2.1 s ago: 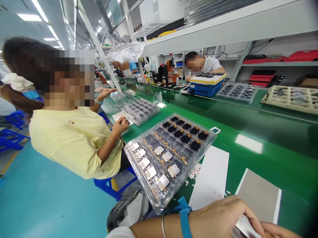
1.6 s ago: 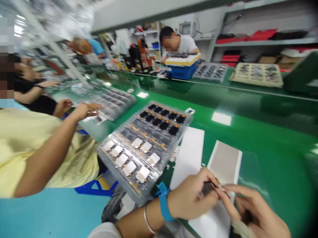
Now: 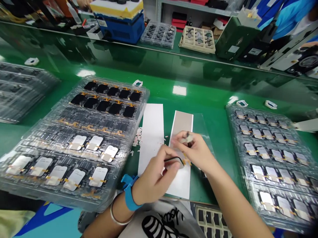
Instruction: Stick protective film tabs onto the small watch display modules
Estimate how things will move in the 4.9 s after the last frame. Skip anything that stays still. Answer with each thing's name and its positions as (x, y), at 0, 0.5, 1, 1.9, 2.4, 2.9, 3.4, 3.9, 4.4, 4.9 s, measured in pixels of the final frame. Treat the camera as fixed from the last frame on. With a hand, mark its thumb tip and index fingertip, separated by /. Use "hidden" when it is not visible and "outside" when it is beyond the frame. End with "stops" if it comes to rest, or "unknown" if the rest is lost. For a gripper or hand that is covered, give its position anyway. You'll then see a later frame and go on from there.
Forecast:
black tweezers with taped handle: (188, 139) (201, 143) (202, 148) (202, 155) (198, 155) (188, 180) (203, 150) (202, 150) (200, 151) (209, 143)
watch display module with orange flex cable: (173, 162) (169, 153) (171, 154) (170, 153) (169, 153) (167, 152) (169, 154) (169, 155) (170, 154) (170, 151)
left hand: (179, 163)/(177, 163) (173, 152)/(171, 153) (172, 153)/(170, 154) (172, 151)/(171, 152) (174, 152)/(170, 152) (167, 144)/(167, 146) (175, 154)/(171, 152) (175, 156)/(171, 154) (175, 154)/(173, 151) (173, 151)/(171, 150)
right hand: (171, 142)/(170, 144) (176, 149)/(175, 155) (175, 151)/(175, 156) (175, 151)/(177, 156) (175, 150)/(178, 157) (181, 159)/(175, 159) (180, 151)/(177, 155) (175, 153)/(176, 159) (175, 151)/(179, 158) (200, 137)/(189, 146)

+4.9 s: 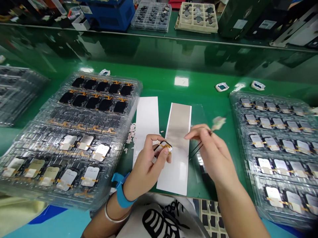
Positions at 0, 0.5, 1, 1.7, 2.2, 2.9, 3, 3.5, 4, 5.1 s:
black tweezers with taped handle: (206, 138) (199, 146) (198, 146) (225, 155) (219, 156) (219, 157) (233, 161) (247, 169) (242, 167) (245, 181)
watch display module with orange flex cable: (163, 147) (165, 144) (164, 145) (162, 148) (167, 150) (166, 149) (165, 150) (198, 175) (197, 170) (177, 152)
left hand: (167, 147)/(165, 146) (168, 147)/(168, 148) (168, 146)/(167, 148) (167, 143)/(167, 141) (164, 144)/(168, 145) (171, 145)/(163, 146) (173, 146)/(163, 147) (202, 180)/(202, 181) (202, 183)/(201, 184) (180, 153)/(191, 138)
right hand: (195, 131)/(184, 141) (180, 144)/(180, 147) (181, 144)/(182, 145) (204, 149)/(209, 151) (196, 149)/(203, 152) (197, 149)/(204, 153) (210, 150)/(217, 154) (223, 165)/(223, 166) (220, 165)/(218, 165) (207, 163)/(223, 167)

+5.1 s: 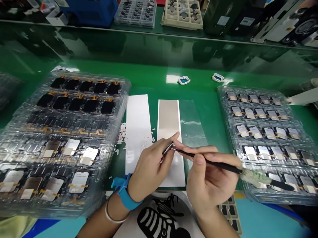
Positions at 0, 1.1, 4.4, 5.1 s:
black tweezers with taped handle: (230, 168) (218, 159) (209, 151) (172, 170)
watch display module with orange flex cable: (168, 148) (167, 145) hidden (28, 149)
watch display module with orange flex cable: (45, 100) (45, 100) (38, 90) (155, 147)
left hand: (172, 149)/(181, 133) (170, 147)/(173, 126) (50, 97)/(54, 101) (162, 145)/(164, 146)
right hand: (196, 155)/(209, 157) (189, 150)/(198, 150) (192, 149)/(185, 147) (169, 146)/(164, 144)

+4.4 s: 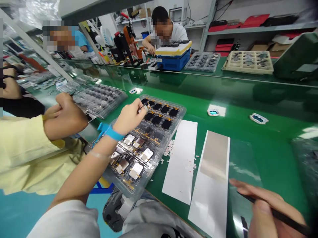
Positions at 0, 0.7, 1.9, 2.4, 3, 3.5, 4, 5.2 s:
black tweezers with taped handle: (278, 216) (220, 208) (233, 169) (236, 176) (235, 180) (233, 181) (233, 181) (274, 194)
watch display module with orange flex cable: (144, 106) (205, 173) (198, 173) (199, 172) (199, 173) (200, 173) (199, 172) (224, 194)
left hand: (145, 111)/(145, 113) (210, 176)/(210, 178) (202, 177)/(199, 175) (201, 175)/(199, 173) (201, 177)/(199, 175) (200, 172)/(199, 175) (203, 174)/(199, 175) (222, 203)/(226, 206)
right hand: (248, 199)/(238, 193) (218, 181)/(215, 176) (204, 166)/(206, 172) (206, 171)/(205, 178) (206, 172)/(205, 177) (206, 172)/(205, 178) (206, 173)/(206, 180) (244, 182)/(251, 187)

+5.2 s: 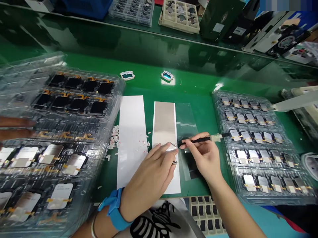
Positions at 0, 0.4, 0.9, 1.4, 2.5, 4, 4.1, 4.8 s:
black tweezers with taped handle: (205, 139) (222, 152) (208, 154) (206, 152) (206, 155) (233, 157) (233, 157) (227, 166)
watch display module with orange flex cable: (173, 161) (157, 154) (158, 154) (158, 154) (157, 155) (156, 154) (157, 155) (184, 166)
left hand: (174, 165)/(178, 165) (160, 150)/(160, 152) (155, 148)/(158, 149) (155, 149)/(158, 149) (156, 149)/(157, 149) (159, 159)/(154, 149) (158, 157)/(156, 150) (190, 165)/(191, 169)
right hand: (187, 140)/(192, 140) (201, 148)/(209, 148) (186, 150)/(194, 152) (185, 149)/(193, 150) (184, 150)/(193, 151) (209, 151)/(218, 151) (209, 151)/(217, 151) (206, 166)/(207, 164)

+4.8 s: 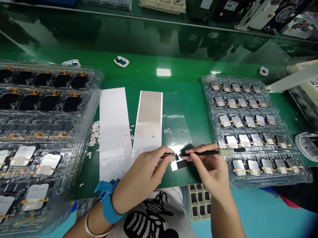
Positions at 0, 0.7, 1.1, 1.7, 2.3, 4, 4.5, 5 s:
black tweezers with taped handle: (213, 153) (242, 163) (215, 183) (205, 171) (204, 172) hidden hidden hidden
watch display module with orange flex cable: (168, 156) (161, 159) (152, 149) (149, 145) (151, 144) outside stops
watch display module with orange flex cable: (8, 101) (8, 101) (8, 101) (8, 101) (8, 101) (8, 101) (32, 102) outside
left hand: (173, 154)/(177, 159) (172, 159)/(179, 152) (155, 150)/(163, 126) (151, 150)/(156, 123) (151, 148)/(158, 123) outside (19, 99)/(15, 98) outside/(17, 154)
right hand: (191, 154)/(193, 152) (208, 157)/(219, 160) (176, 164)/(192, 170) (170, 156)/(184, 157) (170, 157)/(185, 159) unknown

